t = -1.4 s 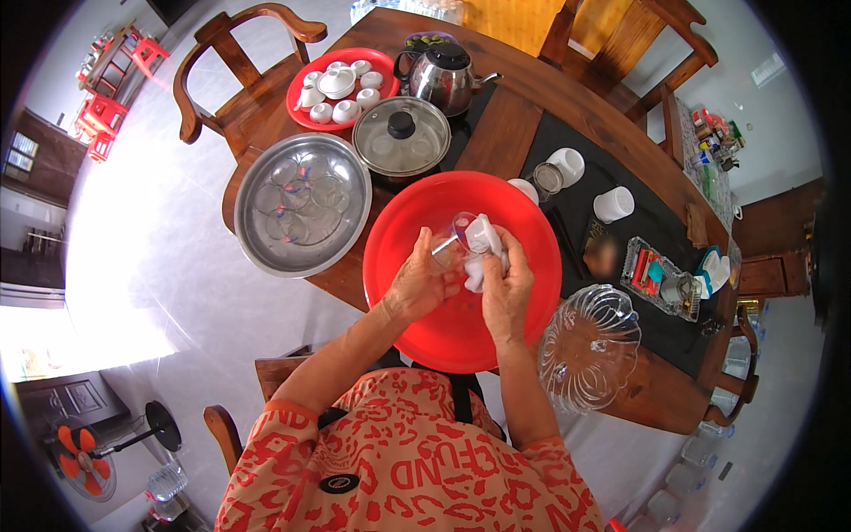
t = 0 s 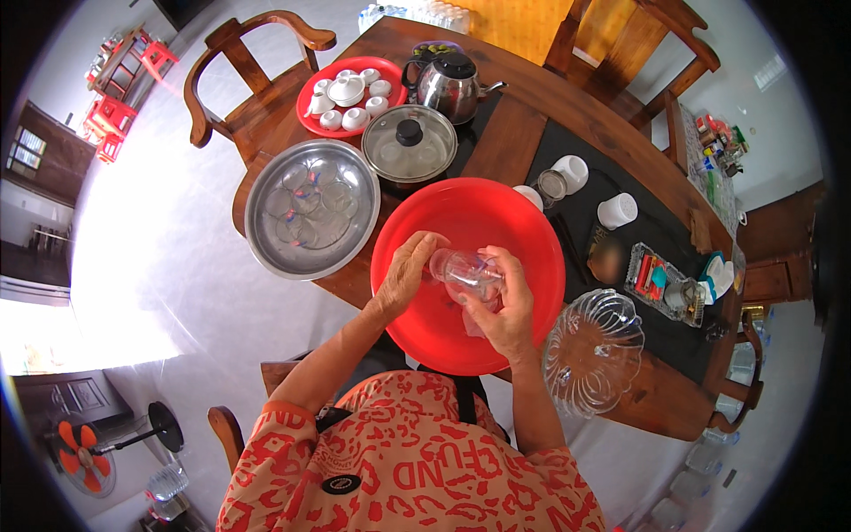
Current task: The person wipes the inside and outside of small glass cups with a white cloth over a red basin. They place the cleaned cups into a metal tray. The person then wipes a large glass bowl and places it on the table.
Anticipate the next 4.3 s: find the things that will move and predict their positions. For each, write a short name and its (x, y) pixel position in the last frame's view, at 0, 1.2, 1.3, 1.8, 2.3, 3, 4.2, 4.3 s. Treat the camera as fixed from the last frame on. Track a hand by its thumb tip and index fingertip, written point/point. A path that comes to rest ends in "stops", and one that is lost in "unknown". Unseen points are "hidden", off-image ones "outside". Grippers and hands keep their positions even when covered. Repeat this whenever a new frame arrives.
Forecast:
small clear glass cup: (465, 273) (433, 238) (436, 238) (442, 260) (335, 234) (331, 233) (314, 229) (314, 229)
white cloth: (476, 314) (476, 314) (476, 314) (476, 314) (476, 314) (476, 314) (476, 314) (474, 292)
left hand: (429, 237)/(446, 244) (411, 250)/(438, 221) (419, 254)/(436, 218) (444, 284)/(438, 236) (347, 285)/(330, 265) (358, 283)/(343, 262) (457, 293)/(457, 271) (458, 290)/(458, 269)
right hand: (461, 301)/(489, 249) (477, 301)/(493, 262) (477, 302)/(492, 264) (442, 284)/(460, 228) (341, 259)/(338, 206) (338, 253)/(330, 210) (491, 266)/(508, 232) (489, 267)/(507, 232)

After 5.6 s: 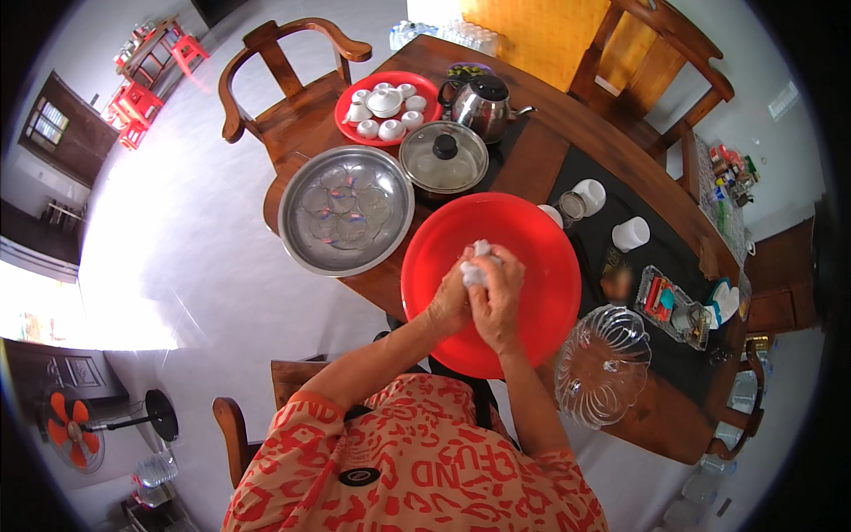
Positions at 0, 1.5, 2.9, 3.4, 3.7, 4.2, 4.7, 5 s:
small clear glass cup: hidden (465, 260) hidden hidden (497, 292) (473, 280) (477, 280) (473, 289)
white cloth: (475, 265) (472, 276) (484, 265) (492, 271) (508, 271) (507, 279) (494, 284) (496, 297)
left hand: (464, 249)/(491, 257) (453, 250)/(482, 261) (497, 310)/(492, 282) (484, 299)/(480, 252) (481, 301)/(493, 247) (478, 303)/(477, 267) (474, 293)/(480, 265) (470, 304)/(478, 273)
right hand: (477, 282)/(478, 260) (467, 297)/(474, 265) (480, 294)/(474, 269) (496, 296)/(492, 273) (505, 269)/(498, 257) (505, 295)/(509, 266) (502, 304)/(504, 265) (494, 314)/(497, 281)

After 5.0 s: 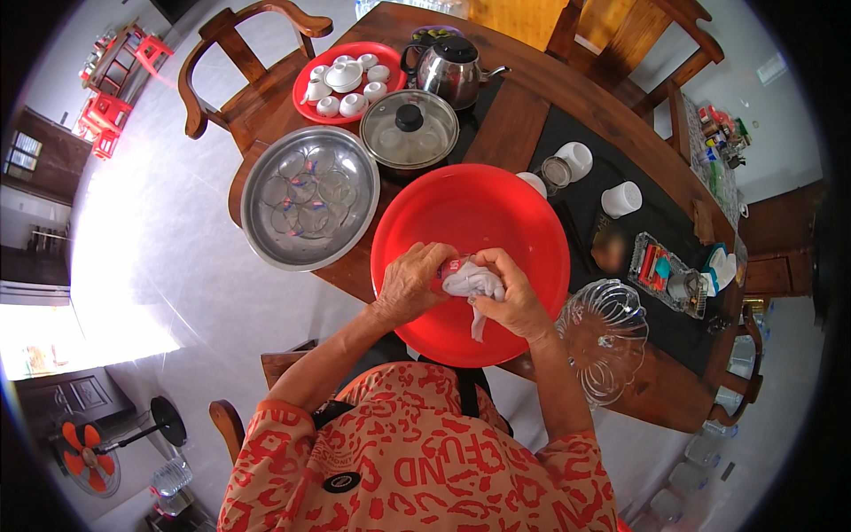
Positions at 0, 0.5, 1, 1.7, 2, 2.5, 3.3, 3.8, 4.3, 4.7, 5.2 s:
small clear glass cup: (449, 271) (450, 270) (443, 258) (447, 265) (461, 254) (450, 255) (450, 242) (454, 241) (446, 235) (460, 255) (444, 228)
white cloth: (473, 282) (473, 280) (476, 266) (470, 270) (488, 252) (495, 257) (475, 245) (484, 239) (454, 279) (495, 233) (470, 276)
left hand: (448, 287)/(453, 254) (443, 279)/(453, 251) (451, 280)/(440, 242) (445, 275)/(452, 243) (447, 266)/(454, 239) (461, 271)/(451, 249) (433, 225)/(464, 234) (455, 240)/(461, 241) (428, 225)/(455, 236) (448, 239)/(470, 241) (439, 231)/(447, 215)
right hand: (474, 299)/(475, 262) (480, 293)/(474, 261) (485, 275)/(482, 246) (477, 281)/(469, 256) (478, 261)/(478, 243) (493, 265)/(496, 254) (470, 258)/(477, 234) (485, 244)/(492, 225) (453, 296)/(451, 272) (487, 243)/(495, 221) (483, 268)/(472, 260)

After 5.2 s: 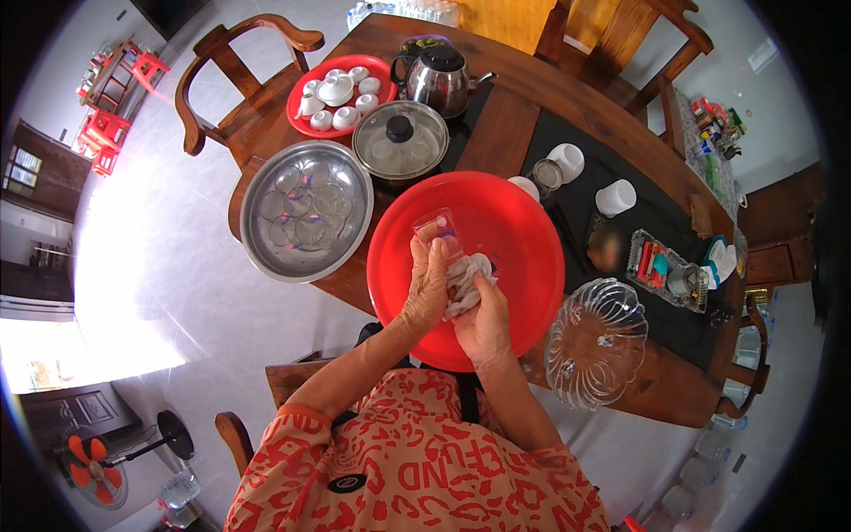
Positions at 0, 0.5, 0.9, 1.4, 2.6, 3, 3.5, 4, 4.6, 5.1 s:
small clear glass cup: (437, 235) (425, 241) (460, 281) (449, 270) (427, 253) (440, 243) (445, 247) (454, 254) (464, 280) (480, 310)
white cloth: (465, 282) (478, 280) (484, 254) (478, 288) (479, 269) (444, 277) (465, 264) (478, 269) (493, 272) (494, 284)
left hand: (433, 239)/(441, 223) (446, 264)/(430, 224) (469, 311)/(464, 255) (461, 309)/(457, 245) (440, 261)/(431, 232) (427, 244)/(443, 236) (438, 249)/(452, 237) (464, 290)/(455, 234) (462, 313)/(469, 244) (466, 325)/(470, 238)
right hand: (478, 274)/(466, 266) (469, 290)/(470, 268) (485, 263)/(479, 241) (481, 274)/(467, 262) (473, 291)/(471, 266) (455, 295)/(454, 266) (475, 276)/(473, 247) (489, 281)/(484, 256) (500, 263)/(494, 246) (504, 283)/(479, 279)

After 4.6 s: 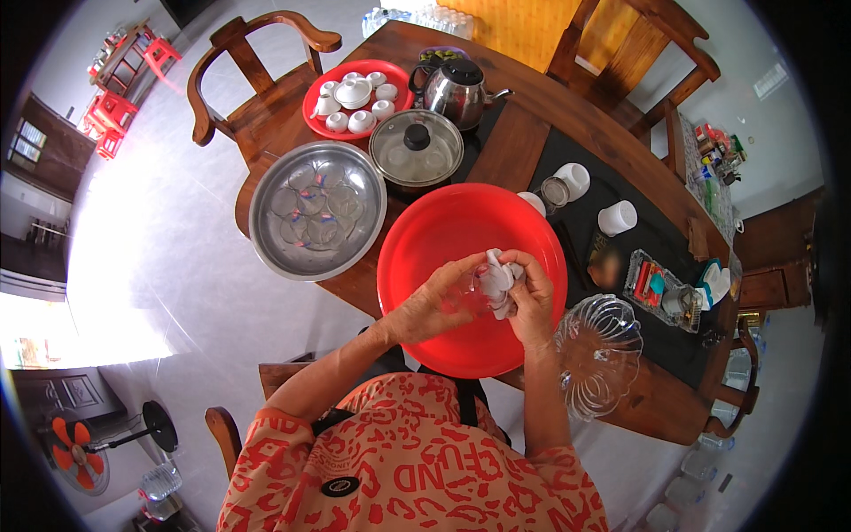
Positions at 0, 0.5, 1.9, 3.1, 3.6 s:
small clear glass cup: (472, 289) (486, 318) (437, 266) (272, 232) (279, 234)
white cloth: (500, 282) (501, 293) (469, 295) stops
left hand: (468, 320)/(479, 254) (470, 332)/(481, 248) (450, 287)/(431, 243) (294, 245)/(267, 224) (298, 251)/(267, 224)
right hand: (508, 274)/(503, 257) (511, 293)/(488, 287) (439, 290)/(454, 241) (286, 247)/(270, 210) (289, 250)/(279, 212)

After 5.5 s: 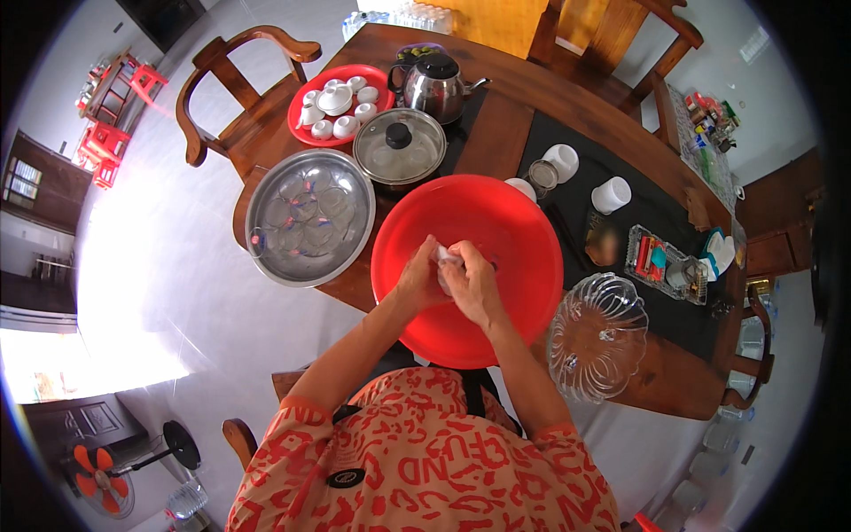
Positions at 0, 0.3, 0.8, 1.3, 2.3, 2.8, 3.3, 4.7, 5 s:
white cloth: (448, 261) (459, 248) (456, 274) (441, 250) (451, 262) (460, 263) (426, 274) (459, 258) (458, 268)
left hand: (434, 235)/(454, 256) (439, 227)/(447, 246) (431, 251)/(422, 245) (437, 224)/(452, 239) (446, 225)/(460, 244) (451, 239)/(463, 251) (424, 234)/(448, 243) (446, 227)/(462, 232) (451, 219)/(469, 244)
right hand: (444, 267)/(448, 258) (427, 264)/(434, 262) (483, 243)/(491, 241) (406, 272)/(414, 269) (418, 282)/(429, 281) (479, 239)/(489, 243) (423, 288)/(425, 278) (469, 240)/(471, 239) (467, 256)/(458, 243)

